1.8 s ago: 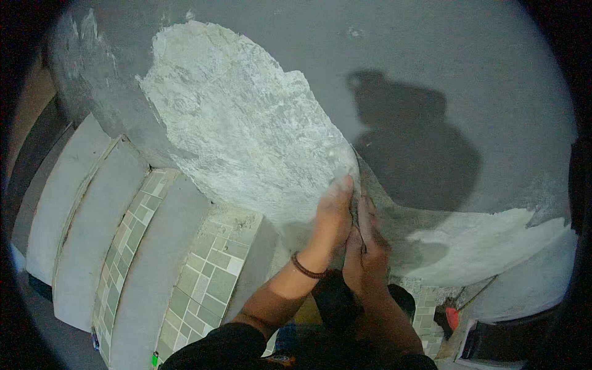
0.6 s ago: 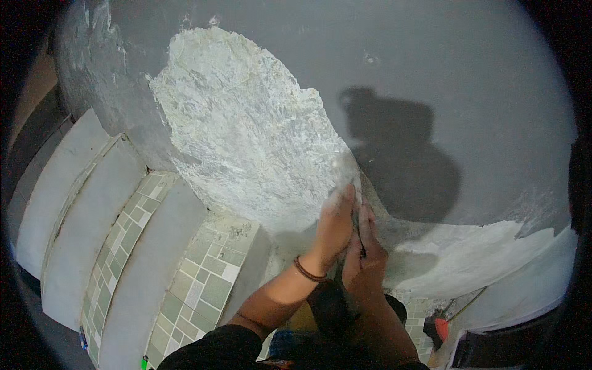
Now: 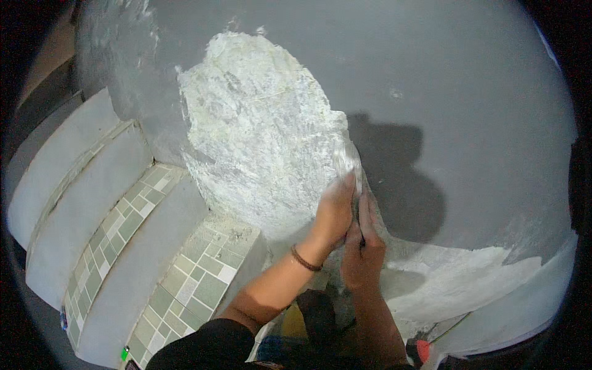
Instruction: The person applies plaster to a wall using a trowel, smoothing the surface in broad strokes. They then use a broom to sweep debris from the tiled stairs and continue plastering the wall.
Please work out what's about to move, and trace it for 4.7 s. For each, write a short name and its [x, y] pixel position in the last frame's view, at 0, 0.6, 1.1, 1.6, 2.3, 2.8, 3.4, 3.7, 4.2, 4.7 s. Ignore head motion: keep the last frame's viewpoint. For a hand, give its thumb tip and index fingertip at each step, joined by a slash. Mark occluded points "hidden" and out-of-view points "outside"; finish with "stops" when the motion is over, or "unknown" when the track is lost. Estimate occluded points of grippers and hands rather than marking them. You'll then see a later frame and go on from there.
metal putty knife with dark handle: [356, 196] [359, 165] [356, 152] [356, 147] [355, 170] [353, 158] [346, 144] [334, 117] [328, 116] [324, 109]
left hand: [353, 181]/[358, 181] [355, 159]/[365, 171] [346, 139]/[370, 154] [347, 134]/[370, 153] [348, 147]/[366, 168] [349, 140]/[367, 156] [343, 123]/[364, 144] [326, 98]/[352, 118] [320, 94]/[346, 115] [316, 87]/[346, 102]
right hand: [357, 224]/[368, 194] [357, 207]/[369, 177] [361, 193]/[369, 163] [363, 184]/[370, 155] [355, 202]/[367, 170] [349, 195]/[361, 165] [348, 175]/[361, 146] [341, 153]/[351, 124] [340, 148]/[350, 113] [333, 144]/[346, 118]

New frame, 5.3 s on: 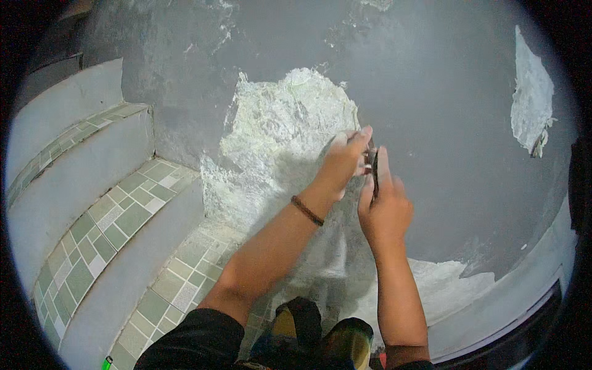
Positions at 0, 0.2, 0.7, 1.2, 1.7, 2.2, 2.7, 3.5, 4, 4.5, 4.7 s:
metal putty knife with dark handle: [371, 157] [362, 155] [358, 154] [353, 131] [353, 131] [350, 128] [345, 115] [340, 114] [332, 105] [328, 102] [336, 114]
left hand: [360, 129]/[366, 142] [357, 141]/[367, 147] [353, 136]/[368, 153] [345, 114]/[362, 132] [343, 113]/[361, 131] [341, 108]/[359, 128] [339, 102]/[356, 118] [331, 100]/[348, 113] [327, 92]/[338, 101] [322, 90]/[337, 99] [329, 99]/[342, 108]
right hand: [371, 184]/[381, 152] [365, 193]/[374, 164] [358, 185]/[364, 163] [356, 168]/[363, 152] [356, 161]/[363, 142] [353, 160]/[359, 144] [352, 150]/[358, 131] [349, 144]/[353, 124] [343, 134]/[347, 115] [335, 131]/[344, 126] [341, 140]/[346, 132]

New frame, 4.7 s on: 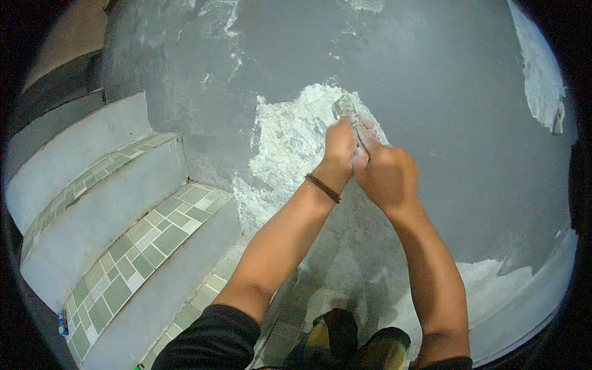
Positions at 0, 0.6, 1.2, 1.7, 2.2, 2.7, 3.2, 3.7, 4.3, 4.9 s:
metal putty knife with dark handle: [353, 125] [340, 109] [338, 115] [358, 122] [359, 124] [343, 108] [387, 203] [401, 294] [445, 316] [423, 275]
left hand: [345, 110]/[359, 118] [332, 100]/[349, 105] [331, 104]/[348, 111] [354, 110]/[372, 124] [353, 110]/[374, 125] [337, 98]/[356, 107] [328, 88]/[314, 81] [306, 108]/[305, 104] [306, 303]/[304, 295] [385, 274]/[387, 278]
right hand: [361, 151]/[365, 141] [352, 138]/[352, 121] [354, 145]/[354, 120] [372, 154]/[372, 129] [370, 150]/[371, 131] [359, 138]/[357, 116] [388, 229]/[395, 204] [398, 312]/[402, 300] [439, 335]/[447, 326] [420, 300]/[426, 292]

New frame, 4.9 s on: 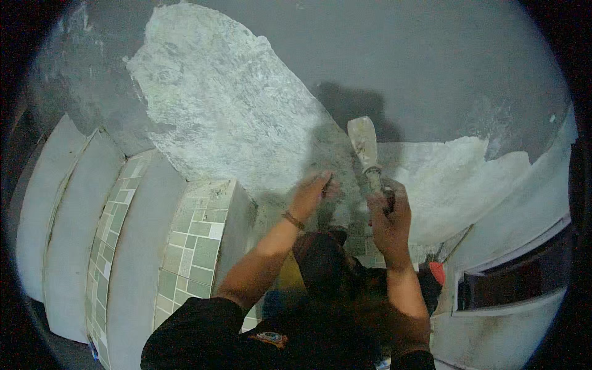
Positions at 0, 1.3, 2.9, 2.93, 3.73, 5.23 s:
metal putty knife with dark handle: [370, 165] [334, 145] [325, 117] [322, 120] [307, 135] [278, 139]
left hand: [326, 173]/[334, 177] [328, 143]/[339, 148] [319, 116]/[333, 128] [317, 118]/[332, 130] [302, 130]/[314, 142] [267, 142]/[288, 145]
right hand: [375, 198]/[381, 186] [337, 167]/[337, 161] [332, 140]/[328, 141] [331, 143]/[327, 142] [313, 154]/[311, 143] [283, 164]/[293, 145]

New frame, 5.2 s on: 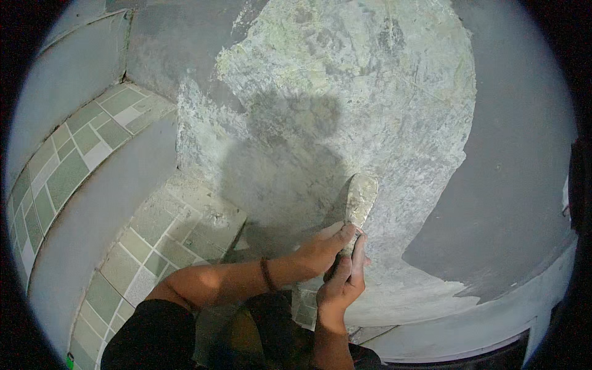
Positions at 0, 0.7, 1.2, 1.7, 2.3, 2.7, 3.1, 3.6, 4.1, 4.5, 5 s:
metal putty knife with dark handle: [354, 225] [355, 217] [355, 213] [359, 218] [395, 217] [399, 181] [409, 158] [414, 150] [376, 115] [369, 120] [335, 80]
left hand: [350, 227]/[357, 235] [350, 228]/[351, 232] [351, 230]/[354, 225] [353, 235]/[353, 226] [257, 209]/[245, 176] [257, 212]/[245, 177] stops
right hand: [346, 256]/[360, 237] [344, 249]/[359, 231] [346, 248]/[356, 229] [357, 249]/[369, 228] [398, 256]/[407, 228] [410, 229]/[417, 195] [417, 203]/[426, 161] [426, 196]/[430, 153] [401, 169]/[397, 122] [387, 158]/[384, 115] [375, 124]/[365, 83]

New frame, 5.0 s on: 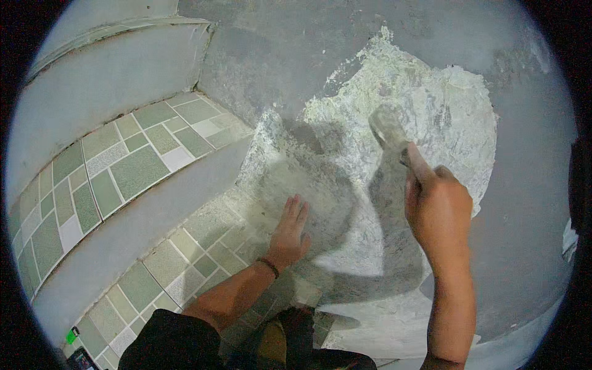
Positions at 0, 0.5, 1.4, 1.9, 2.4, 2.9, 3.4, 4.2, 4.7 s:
metal putty knife with dark handle: [400, 146] [381, 149] [359, 175] [379, 322] [389, 333] [418, 322] [397, 311] [378, 302] [375, 306]
left hand: [305, 235]/[304, 204] [305, 236]/[306, 204] [302, 232]/[301, 202] [333, 197]/[341, 164] [416, 163]/[432, 137] [392, 148]/[404, 123] [407, 198]/[425, 169] [426, 242]/[441, 212] [419, 248]/[435, 224]
right hand: [422, 183]/[419, 152] [404, 185]/[400, 155] [367, 215]/[368, 182] [373, 338]/[383, 327] [379, 351]/[390, 341] [405, 340]/[415, 330] [382, 322]/[391, 318] [374, 318]/[380, 306] [370, 323]/[377, 312]

